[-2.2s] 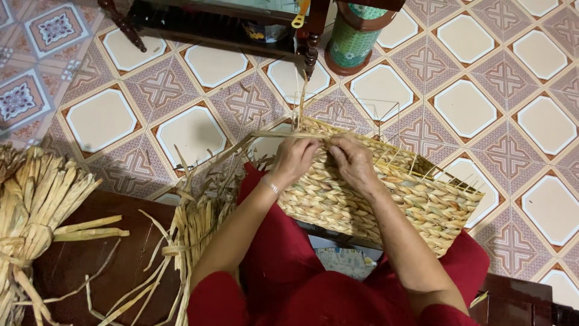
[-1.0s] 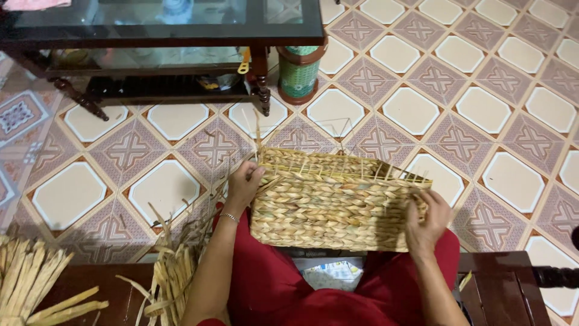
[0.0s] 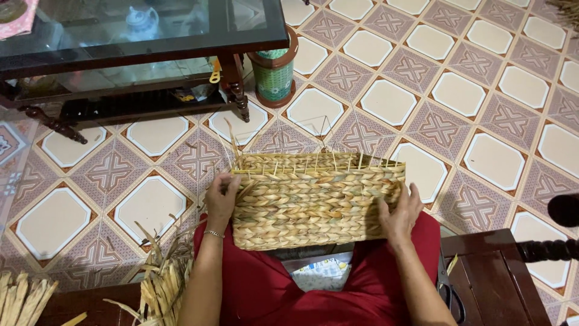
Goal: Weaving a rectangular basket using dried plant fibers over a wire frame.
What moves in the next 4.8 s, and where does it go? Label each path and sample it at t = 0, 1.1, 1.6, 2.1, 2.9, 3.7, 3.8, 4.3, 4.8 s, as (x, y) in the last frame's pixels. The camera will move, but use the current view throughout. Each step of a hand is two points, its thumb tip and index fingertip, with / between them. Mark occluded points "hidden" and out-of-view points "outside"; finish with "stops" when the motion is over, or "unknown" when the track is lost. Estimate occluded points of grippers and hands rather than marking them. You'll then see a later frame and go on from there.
woven rectangular basket on wire frame: (317, 199) (326, 204) (323, 206) (323, 196) (325, 194) (331, 194) (330, 194) (329, 194) (312, 198)
dried plant fiber weaving strand: hidden (240, 197) (210, 218) (201, 203) (249, 209) (247, 197) (248, 195) (258, 190) (214, 181)
left hand: (237, 179)/(233, 178) (255, 210)/(235, 193) (199, 227)/(196, 223) (154, 203)/(162, 194) (258, 198)/(249, 187) (248, 175)/(254, 175) (246, 176)/(251, 174) (249, 179)/(253, 174) (186, 182)/(189, 182)
right hand: (381, 200)/(404, 184) (250, 179)/(247, 173) (253, 202)/(241, 186) (251, 195)/(255, 191) (261, 200)/(261, 195) (253, 201)/(259, 194) (249, 206)/(258, 194) (259, 192)/(259, 182) (248, 190)/(253, 170)

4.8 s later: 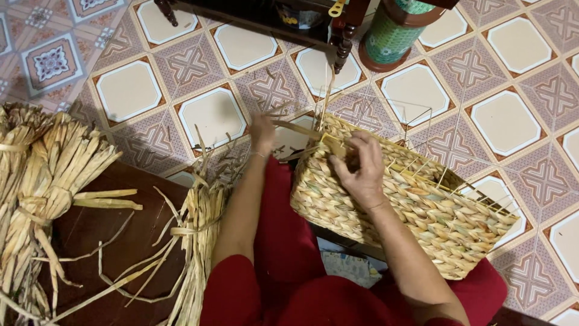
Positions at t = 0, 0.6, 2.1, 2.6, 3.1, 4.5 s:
woven rectangular basket on wire frame: (398, 197) (389, 198) (368, 104) (307, 132) (308, 188) (334, 219)
dried plant fiber weaving strand: (297, 129) (274, 134) (409, 6) (309, 34) (292, 165) (303, 215)
left hand: (264, 117)/(267, 118) (238, 130)/(249, 143) (239, 70)/(276, 72) (206, 196)/(197, 163) (254, 258)/(239, 242) (370, 177)/(357, 153)
right hand: (333, 156)/(349, 140) (327, 138)/(320, 132) (469, 90)/(494, 103) (440, 49)/(461, 60) (382, 142)/(375, 128) (404, 166)/(405, 165)

